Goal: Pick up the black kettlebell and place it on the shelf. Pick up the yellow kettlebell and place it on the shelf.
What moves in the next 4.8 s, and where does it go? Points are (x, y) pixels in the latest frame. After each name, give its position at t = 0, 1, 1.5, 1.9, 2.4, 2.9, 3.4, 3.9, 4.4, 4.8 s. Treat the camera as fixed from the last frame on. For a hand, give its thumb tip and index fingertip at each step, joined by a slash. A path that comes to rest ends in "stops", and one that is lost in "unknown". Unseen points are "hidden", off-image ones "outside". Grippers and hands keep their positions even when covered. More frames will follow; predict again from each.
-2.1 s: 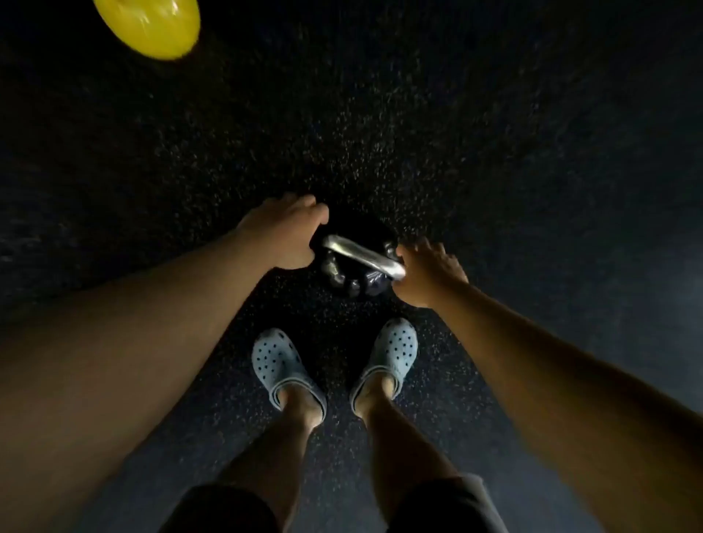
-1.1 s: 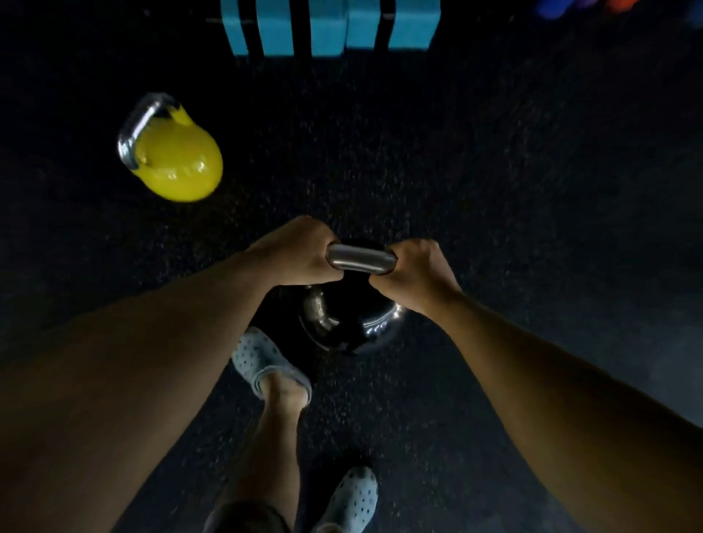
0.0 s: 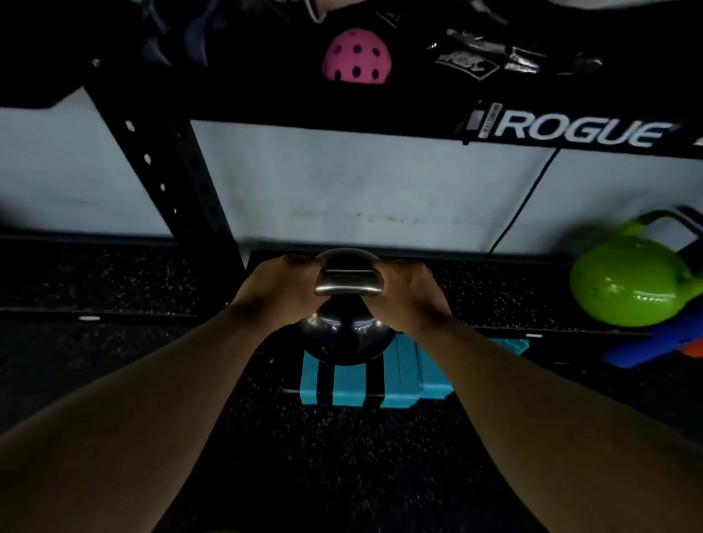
black kettlebell: (347, 315) (333, 273) (329, 267) stops
yellow kettlebell: outside outside outside outside outside outside (98, 510) (23, 319) (73, 262) (66, 254)
left hand: (326, 282)/(329, 270) (325, 225)/(318, 210) (209, 345)/(211, 341) outside outside outside (15, 448)/outside outside (52, 199)/(59, 172) (62, 191)/(55, 204)
right hand: (364, 285)/(360, 269) (354, 228)/(359, 220) (229, 306)/(222, 299) outside outside outside (58, 435)/(99, 444) (6, 241)/(58, 258) (103, 207)/(120, 180) (102, 210)/(119, 180)

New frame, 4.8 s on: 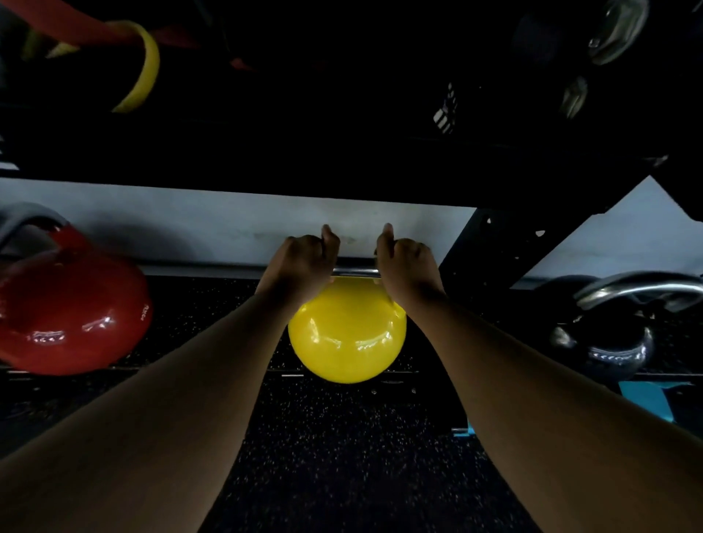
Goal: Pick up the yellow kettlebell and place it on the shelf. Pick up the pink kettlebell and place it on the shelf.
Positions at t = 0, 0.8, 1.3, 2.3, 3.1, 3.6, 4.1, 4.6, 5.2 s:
pink kettlebell: hidden hidden hidden hidden hidden outside outside (171, 381) (221, 318)
left hand: (336, 249)/(318, 262) (100, 475)/(103, 445) unknown
right hand: (379, 270)/(388, 232) (140, 425)/(132, 405) outside unknown

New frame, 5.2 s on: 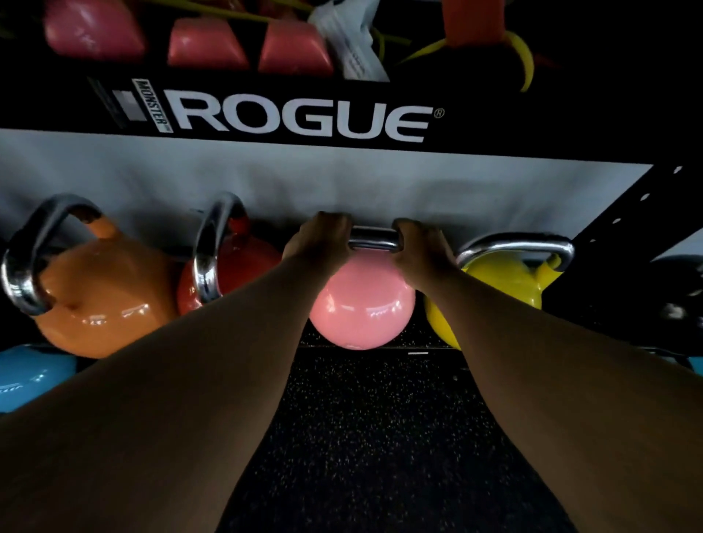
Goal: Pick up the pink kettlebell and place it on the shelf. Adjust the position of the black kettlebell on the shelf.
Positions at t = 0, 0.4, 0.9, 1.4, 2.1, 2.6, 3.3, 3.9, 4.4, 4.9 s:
black kettlebell: (672, 304) (672, 304) (672, 304) (672, 304) (672, 304) (687, 311) (662, 304) (647, 304) (650, 303) (659, 304)
pink kettlebell: (362, 299) (360, 295) (341, 302) stops
left hand: (350, 243)/(350, 232) (351, 235)/(355, 229) (415, 261)/(426, 224) (697, 345)/(699, 321) outside outside outside/(691, 215) outside/(700, 207) stops
right hand: (399, 253)/(393, 241) (394, 242)/(392, 231) (468, 260)/(460, 250) outside outside outside outside outside outside outside

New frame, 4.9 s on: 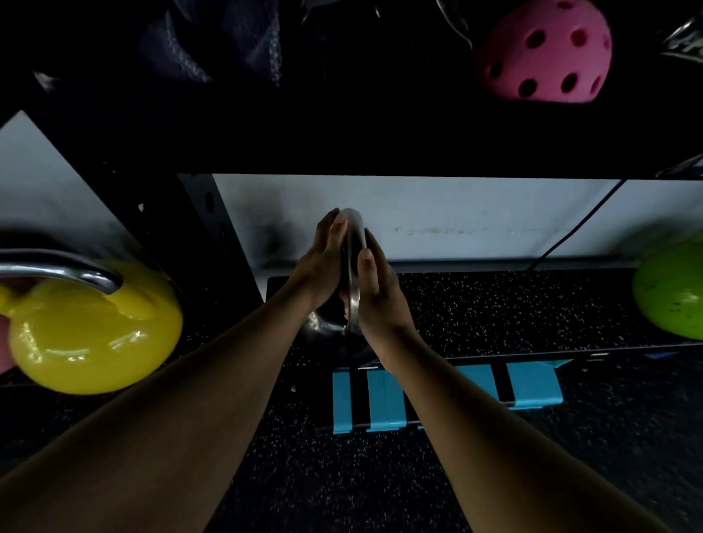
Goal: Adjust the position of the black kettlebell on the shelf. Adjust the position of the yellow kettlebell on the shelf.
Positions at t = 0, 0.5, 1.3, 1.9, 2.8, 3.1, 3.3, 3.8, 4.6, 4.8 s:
yellow kettlebell: (94, 330) (94, 330) (94, 330) (94, 330) (91, 333) (83, 320) (82, 322) (77, 328) (67, 321) (65, 322)
left hand: (337, 218)/(335, 205) (337, 220)/(333, 207) (339, 220)/(335, 208) (270, 296)/(283, 274) outside/(16, 257) (7, 236)/(19, 215) (4, 225)/(26, 210) (13, 219)/(68, 223) (44, 215)/(82, 211) (43, 216)/(78, 209)
right hand: (366, 250)/(366, 226) (367, 250)/(365, 226) (366, 249)/(365, 228) (311, 289)/(324, 256) (1, 272)/(65, 252) outside/(60, 265) outside/(37, 266) (8, 259)/(19, 246) (2, 256)/(34, 233) outside/(31, 234)

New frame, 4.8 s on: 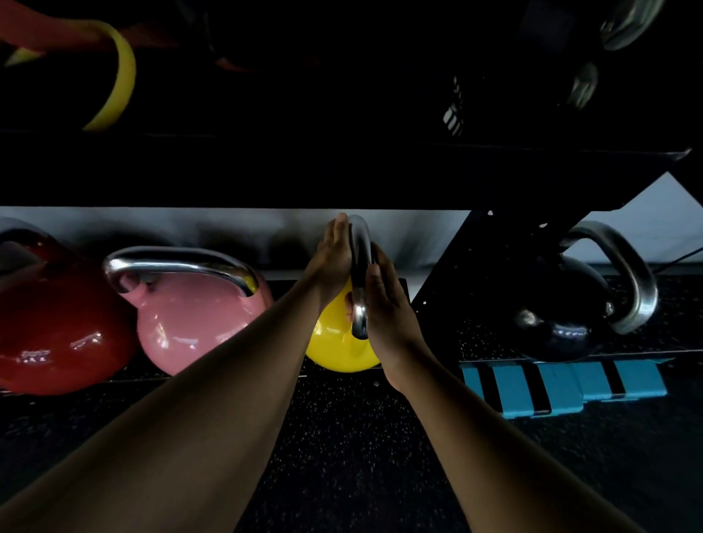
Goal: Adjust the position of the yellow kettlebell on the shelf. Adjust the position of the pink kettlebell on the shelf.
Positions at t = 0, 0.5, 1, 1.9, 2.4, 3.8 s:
yellow kettlebell: (349, 319) (348, 319) (338, 318) (303, 311) stops
pink kettlebell: (200, 319) (200, 319) (200, 319) (234, 319) (245, 322) (235, 319)
left hand: (338, 223)/(339, 215) (340, 219)/(345, 218) (340, 231)/(338, 225) (141, 260)/(128, 239) (157, 242)/(146, 223) (168, 232)/(192, 228)
right hand: (374, 265)/(369, 242) (373, 264)/(370, 242) (364, 277)/(368, 252) (156, 269)/(193, 246) (179, 255)/(193, 271) (157, 269)/(175, 252)

